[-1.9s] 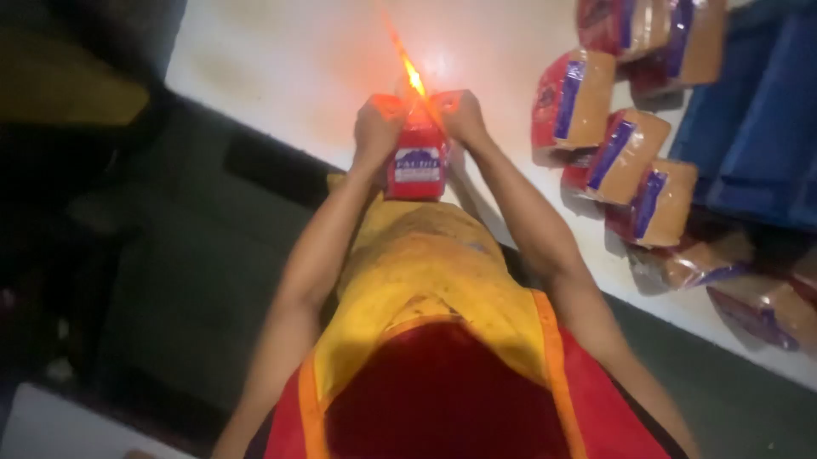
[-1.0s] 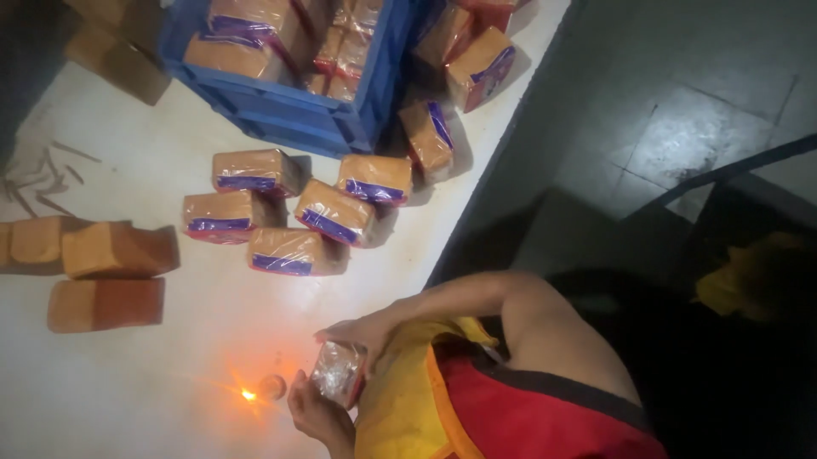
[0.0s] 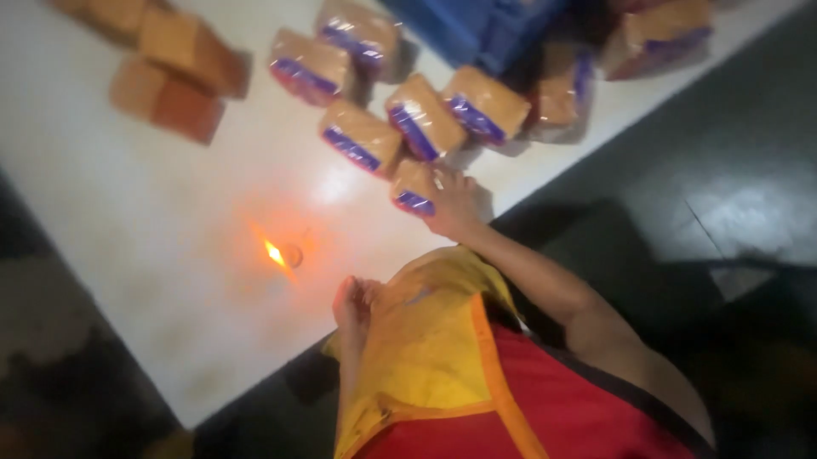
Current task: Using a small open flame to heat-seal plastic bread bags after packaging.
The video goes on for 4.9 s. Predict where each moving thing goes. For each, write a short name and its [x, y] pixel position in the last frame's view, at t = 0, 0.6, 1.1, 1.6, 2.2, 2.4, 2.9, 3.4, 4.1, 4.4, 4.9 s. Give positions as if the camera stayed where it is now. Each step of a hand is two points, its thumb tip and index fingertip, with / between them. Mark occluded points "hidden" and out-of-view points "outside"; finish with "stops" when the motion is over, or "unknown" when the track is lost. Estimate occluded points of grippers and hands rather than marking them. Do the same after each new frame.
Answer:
bread loaf in red and blue bag: [419, 189] [396, 194] [396, 194] [396, 194] [396, 194] [396, 194] [396, 194] [396, 194] [396, 194] [387, 197] [385, 191]
bread loaf in red and blue bag: [424, 119] [419, 92] [419, 78] [380, 53] stops
bread loaf in red and blue bag: [486, 106] [486, 106] [486, 106] [473, 114] [424, 153] [407, 145] [396, 161] [394, 149] [369, 166] stops
left hand: [350, 279]/[361, 293] [368, 278]/[371, 276] [373, 278]/[377, 279] [344, 284]/[347, 287] [355, 284]/[359, 287] [364, 288]/[368, 289] [364, 287]/[369, 289] [362, 291]/[366, 292] [370, 291]/[374, 291] stops
right hand: [417, 216]/[422, 171] [399, 171]/[409, 134] [432, 111]/[443, 90] [462, 131]/[499, 90] [428, 184]/[445, 136] [418, 173]/[427, 111] [415, 176]/[438, 140] [408, 186]/[433, 136] [402, 215]/[401, 170] [404, 205]/[401, 167] [368, 224]/[360, 178]

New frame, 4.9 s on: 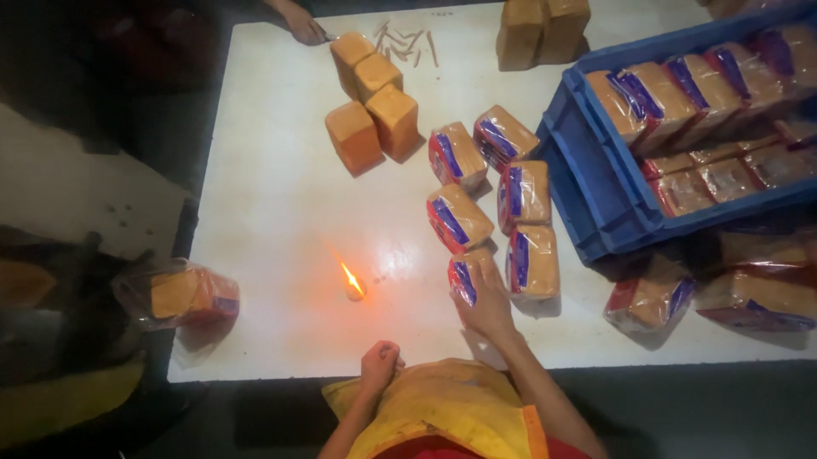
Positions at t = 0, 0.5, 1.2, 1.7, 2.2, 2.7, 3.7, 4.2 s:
bread loaf in red and blue bag: [475, 280] [486, 289] [529, 254] [547, 268] stops
bread loaf in red and blue bag: [192, 295] [192, 295] [192, 295] [192, 295] [188, 241] [176, 247] [273, 263] [326, 289]
small lit candle: [356, 291] [356, 291] [356, 291] [356, 291] [356, 291] [356, 291] [356, 291] [410, 257]
left hand: [397, 345]/[399, 347] [396, 341]/[405, 355] [331, 355]/[339, 355] [256, 307]/[255, 307] [208, 268]/[209, 266] [223, 262]/[224, 260] [303, 284]/[311, 277] [328, 313]/[342, 309]
right hand: [453, 294]/[474, 258] [636, 37]/[640, 19] [513, 277]/[513, 243] [407, 330]/[415, 307] [396, 344]/[408, 326] [388, 321]/[398, 308] [401, 276]/[401, 270] [398, 265]/[416, 257]

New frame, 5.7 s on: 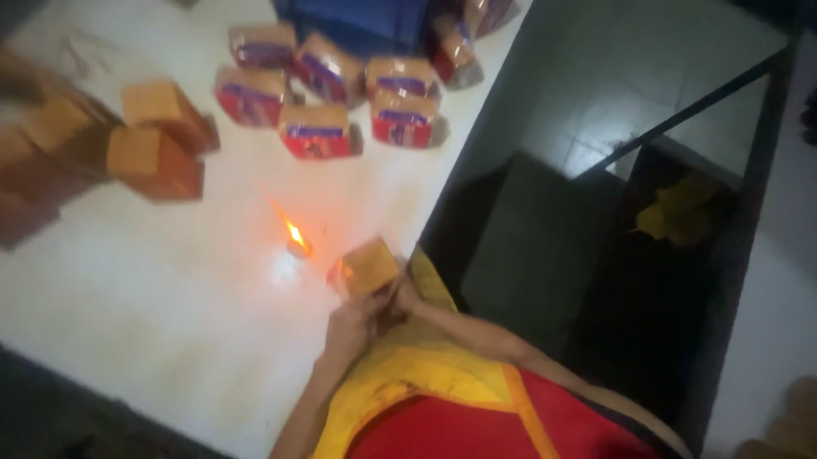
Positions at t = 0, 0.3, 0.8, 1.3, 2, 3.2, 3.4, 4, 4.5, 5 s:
bread loaf in red and blue bag: [366, 270] [350, 242] [345, 262] [356, 265] [355, 257] [367, 264] [369, 263] [367, 260] [372, 257] [391, 152]
bread loaf in red and blue bag: hidden hidden hidden hidden hidden hidden hidden outside outside [226, 417]
left hand: [382, 308]/[392, 291] [378, 291]/[369, 278] [322, 300]/[312, 300] [358, 293]/[353, 287] [355, 279]/[349, 263] [302, 258]/[310, 261] [299, 257]/[309, 260] [311, 258]/[313, 262] [331, 249]/[327, 249] [253, 380]/[209, 379]
right hand: [376, 259]/[374, 247] [368, 265]/[371, 225] [367, 276]/[351, 274] [363, 280]/[353, 277] [350, 282]/[345, 246] [309, 240]/[324, 240] [311, 238]/[324, 241] [325, 235]/[328, 231] [355, 301]/[346, 238] [364, 208]/[369, 163]

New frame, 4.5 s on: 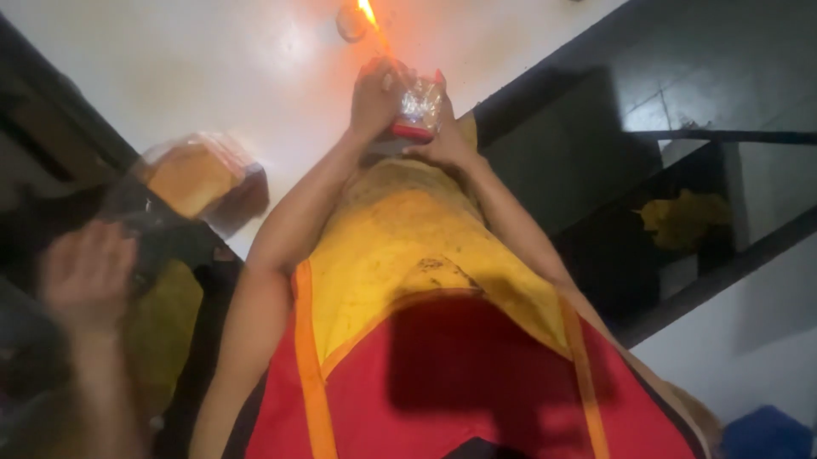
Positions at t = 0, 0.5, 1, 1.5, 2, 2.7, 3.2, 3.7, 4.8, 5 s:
bread loaf in red and blue bag: [416, 107] outside outside stops
bread loaf in red and blue bag: [198, 176] [203, 183] [230, 181] [396, 78] [383, 96] [377, 89] [384, 111] [367, 92] [383, 111] [381, 109]
left hand: [407, 75]/[402, 71] [270, 174]/[221, 144] [235, 180]/[246, 173] [439, 166]/[442, 136] [357, 112]/[348, 110] [367, 125]/[376, 114] [365, 109]/[379, 97] [372, 85]/[349, 57] [345, 47]/[348, 63] [339, 44]/[341, 53]
right hand: [399, 151]/[432, 74] [477, 53]/outside [374, 164]/[376, 118] [420, 108]/[417, 81] [415, 126]/[407, 103] [364, 84]/[380, 48] [377, 124]/[382, 88] [381, 82]/[371, 65] [358, 37]/[374, 61] [354, 35]/[364, 51]

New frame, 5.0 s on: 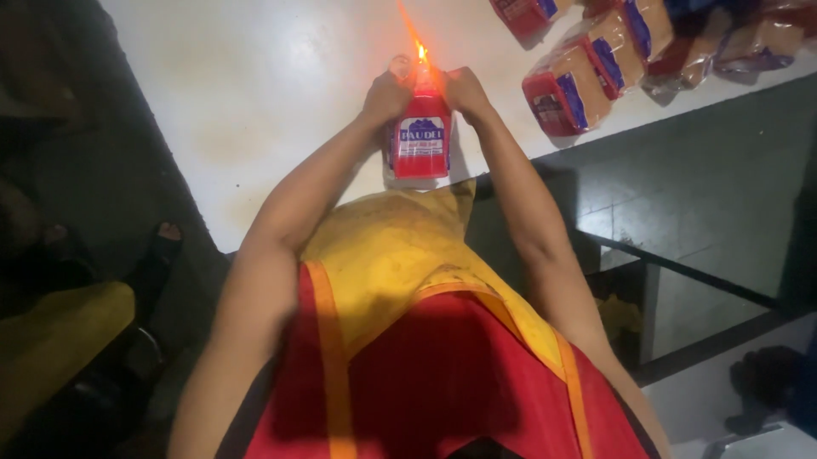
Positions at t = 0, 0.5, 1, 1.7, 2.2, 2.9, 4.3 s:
bread loaf in red and blue bag: [420, 138] [415, 134] [421, 142] [424, 140] [429, 131] [559, 6] [559, 6]
bread loaf in red and blue bag: hidden hidden hidden hidden outside outside [388, 78]
left hand: [413, 70]/[407, 77] [404, 82]/[404, 74] [418, 113]/[401, 93] [405, 96]/[400, 91] [362, 100]/[364, 98] [371, 141]/[366, 141] [422, 133]/[438, 124]
right hand: [430, 67]/[430, 84] [434, 74]/[439, 87] [445, 122]/[445, 99] [442, 155]/[436, 116] [412, 160]/[454, 104] [488, 93]/[497, 102] [407, 128]/[402, 112]

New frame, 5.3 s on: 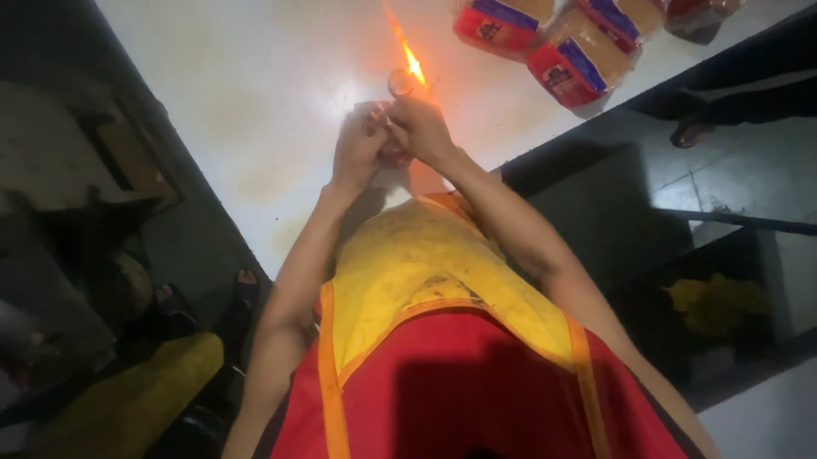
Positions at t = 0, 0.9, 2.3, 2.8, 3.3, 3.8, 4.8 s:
bread loaf in red and blue bag: [387, 134] [412, 147] [420, 151] [418, 152] [495, 75] [536, 76] [536, 76]
bread loaf in red and blue bag: hidden hidden hidden hidden hidden [129, 252] [253, 214]
left hand: [395, 136]/[395, 119] [405, 93]/[402, 92] [410, 119]/[394, 106] [402, 123]/[409, 116] [380, 151]/[388, 147] [363, 176]/[359, 188] [263, 241]/[264, 244]
right hand: [387, 111]/[388, 115] [422, 91]/[425, 94] [431, 134]/[443, 108] [405, 184]/[442, 127] [483, 91]/[531, 45] [468, 185]/[475, 178] [442, 196]/[441, 192]

